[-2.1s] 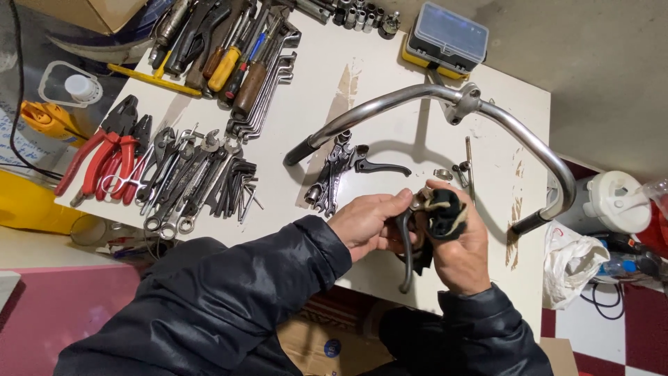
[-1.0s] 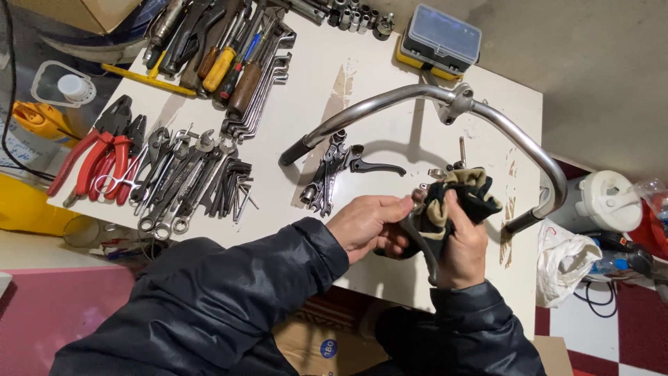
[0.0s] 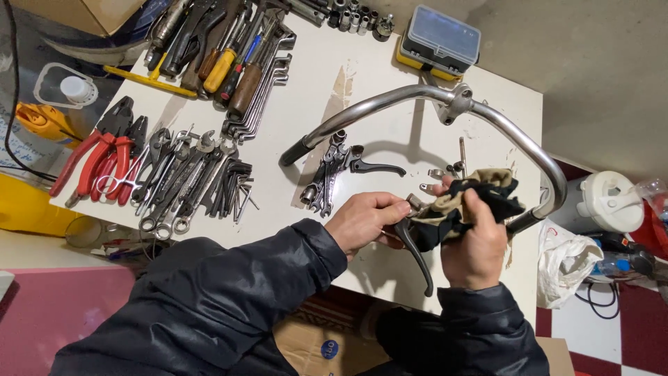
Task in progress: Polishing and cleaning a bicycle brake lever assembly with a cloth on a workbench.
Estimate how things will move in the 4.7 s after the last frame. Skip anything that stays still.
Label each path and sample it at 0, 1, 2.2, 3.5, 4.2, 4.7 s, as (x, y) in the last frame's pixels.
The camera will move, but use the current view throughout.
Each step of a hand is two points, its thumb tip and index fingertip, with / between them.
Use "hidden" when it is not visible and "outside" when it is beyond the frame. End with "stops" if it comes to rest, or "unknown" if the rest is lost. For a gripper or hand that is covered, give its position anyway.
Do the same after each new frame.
black brake lever with chrome clamp: (409, 240) (398, 220) (392, 216) (378, 231) (373, 230) (379, 223)
black and beige cloth: (464, 206) (432, 213) (434, 213) (430, 219) (427, 228) (437, 214)
left hand: (409, 203)/(411, 208) (401, 188)/(405, 193) (394, 177)/(395, 179) (403, 198)/(408, 203) (404, 189)/(409, 191) (400, 178)/(404, 189)
right hand: (465, 191)/(452, 180) (432, 194)/(443, 189) (437, 198)/(440, 193) (409, 219)/(423, 202) (416, 220)/(426, 206) (412, 207)/(418, 191)

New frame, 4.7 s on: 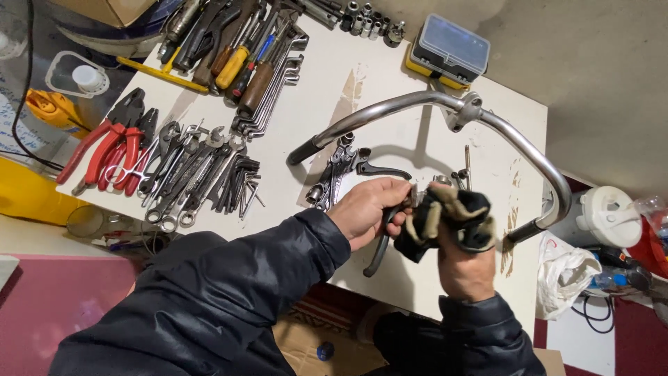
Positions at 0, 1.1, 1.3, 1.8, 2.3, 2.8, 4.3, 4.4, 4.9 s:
black brake lever with chrome clamp: (386, 227) (402, 212) (408, 217) (387, 247) (383, 225) (384, 222) (393, 239) (392, 241) (392, 245)
black and beige cloth: (446, 219) (443, 221) (440, 224) (458, 217) (450, 220) (462, 219) (449, 227) (443, 228) (462, 231)
left hand: (409, 182)/(412, 193) (417, 203)/(416, 203) (415, 203)/(414, 202) (423, 211)/(420, 206) (413, 192)/(411, 190) (409, 187)/(413, 193) (411, 195)/(411, 213) (410, 195)/(410, 215) (418, 205)/(416, 225)
right hand: (421, 212)/(428, 196) (431, 215)/(445, 203) (409, 226)/(428, 208) (435, 208)/(456, 196) (434, 205)/(439, 197) (460, 192)/(460, 186) (415, 223)/(431, 210) (413, 223)/(434, 211) (436, 227)/(459, 218)

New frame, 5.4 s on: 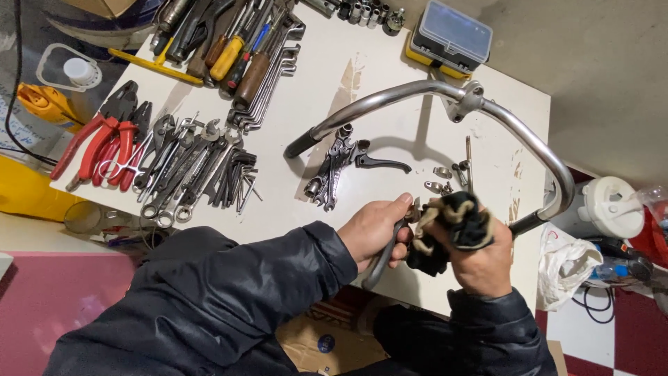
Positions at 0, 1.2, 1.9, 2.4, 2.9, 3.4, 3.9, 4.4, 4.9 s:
black brake lever with chrome clamp: (392, 240) (411, 234) (415, 239) (395, 224) (387, 199) (368, 180) (363, 175) hidden hidden
black and beige cloth: (450, 227) (469, 216) (459, 214) (453, 213) (435, 214) (428, 213) (439, 221) (410, 201) (418, 232)
left hand: (412, 195)/(416, 221) (407, 185)/(415, 211) (419, 195)/(418, 220) (406, 199)/(404, 194) (425, 203)/(399, 190) (394, 187)/(375, 179) (380, 175)/(362, 172) (394, 183)/(398, 204) (408, 197)/(408, 228)
right hand: (423, 222)/(438, 216) (444, 199)/(442, 189) (420, 205)/(431, 196) (469, 191)/(444, 199) (431, 209)/(423, 195) (439, 222)/(444, 208) (475, 221)/(472, 217) (414, 224)/(413, 212) (426, 206)/(428, 190)

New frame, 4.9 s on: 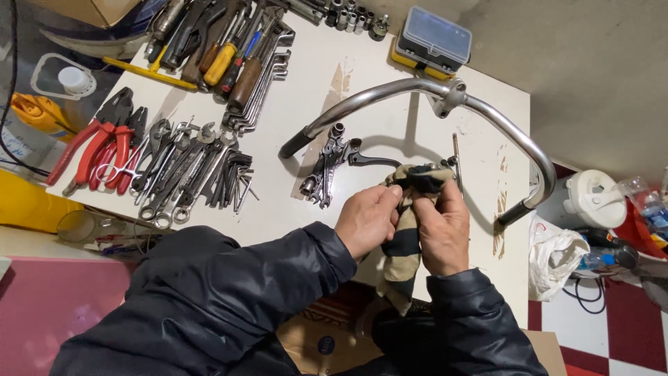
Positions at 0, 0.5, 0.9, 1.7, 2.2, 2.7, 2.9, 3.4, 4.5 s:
black brake lever with chrome clamp: hidden hidden (391, 211) (390, 240) (395, 241) (387, 221) (389, 225) (387, 237) (380, 213)
black and beige cloth: (409, 219) (415, 211) (406, 197) (409, 194) (413, 204) (416, 226) (419, 218) (404, 218) (414, 214)
left hand: (398, 187)/(400, 217) (405, 191)/(406, 192) (391, 182)/(395, 182) (393, 186)/(395, 185) (399, 196)/(397, 193) (387, 180)/(384, 183) (390, 180)/(387, 183) (392, 187)/(387, 188) (386, 181)/(395, 179)
right hand: (416, 194)/(417, 179) (431, 189)/(430, 177) (411, 203)/(410, 190) (414, 199)/(418, 190) (414, 201)/(417, 193) (419, 223)/(417, 207) (423, 203)/(422, 194) (409, 211)/(405, 202) (424, 194)/(423, 193)

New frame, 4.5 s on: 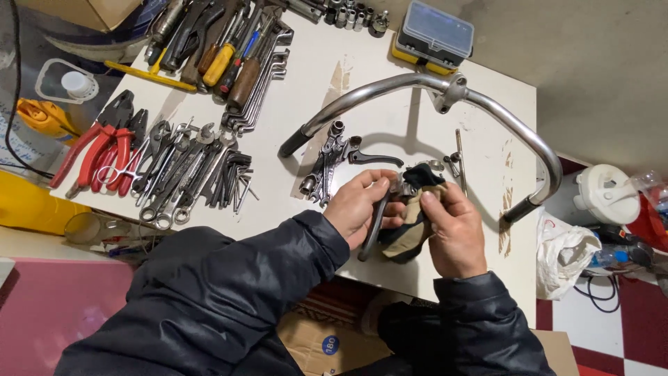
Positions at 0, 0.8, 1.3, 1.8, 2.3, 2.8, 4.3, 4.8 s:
black brake lever with chrome clamp: (380, 211) (388, 213) (390, 222) (394, 224) (391, 223) (385, 228) (398, 223) (397, 219)
black and beige cloth: (413, 211) (430, 205) (417, 207) (419, 208) (413, 206) (410, 207) (424, 205) (434, 194)
left hand: (385, 178)/(394, 176) (397, 174)/(417, 183) (402, 187)/(413, 196) (398, 190)/(407, 202) (399, 187)/(409, 199) (396, 187)/(407, 198) (400, 190)/(420, 199) (406, 208)/(417, 204)
right hand: (423, 190)/(422, 189) (442, 189)/(445, 180) (421, 205)/(428, 198) (420, 203)/(422, 187) (422, 207)/(419, 190) (414, 213)/(406, 199) (435, 198)/(444, 184) (460, 203)/(466, 195)

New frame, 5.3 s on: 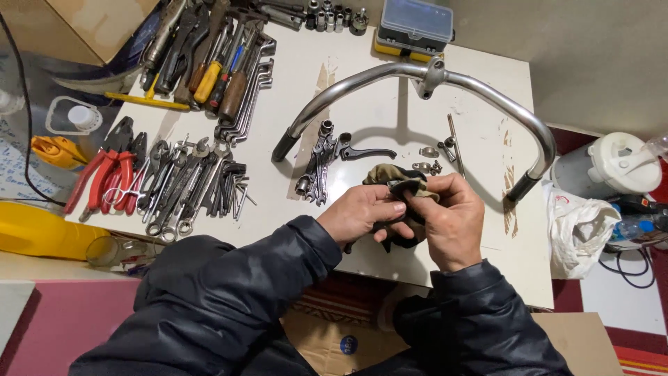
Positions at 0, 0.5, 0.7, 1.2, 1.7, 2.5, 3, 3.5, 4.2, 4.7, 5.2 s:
black brake lever with chrome clamp: (382, 222) (377, 219) (372, 228) (364, 227) (360, 226) (371, 235) (365, 235) (368, 222) (364, 229) (368, 232) (369, 215)
black and beige cloth: (402, 196) (401, 187) (393, 201) (392, 205) (386, 200) (379, 201) (390, 208) (408, 198) (374, 191) (392, 215) (408, 191)
left hand: (406, 208)/(406, 210) (406, 206)/(402, 206) (406, 217)/(398, 214) (391, 219)/(391, 216) (385, 214)/(379, 215) (390, 228)/(389, 227) (390, 226)/(380, 225) (387, 214)/(388, 216) (383, 220)/(384, 213) (386, 229)/(383, 226) (385, 205)/(383, 191)
right hand: (412, 195)/(420, 188) (418, 186)/(416, 156) (393, 211)/(397, 162) (383, 206)/(391, 192) (380, 207)/(388, 191) (373, 209)/(382, 196) (381, 210)/(390, 191) (416, 189)/(421, 175) (378, 200)/(388, 178) (391, 208)/(391, 210) (420, 175)/(426, 176)

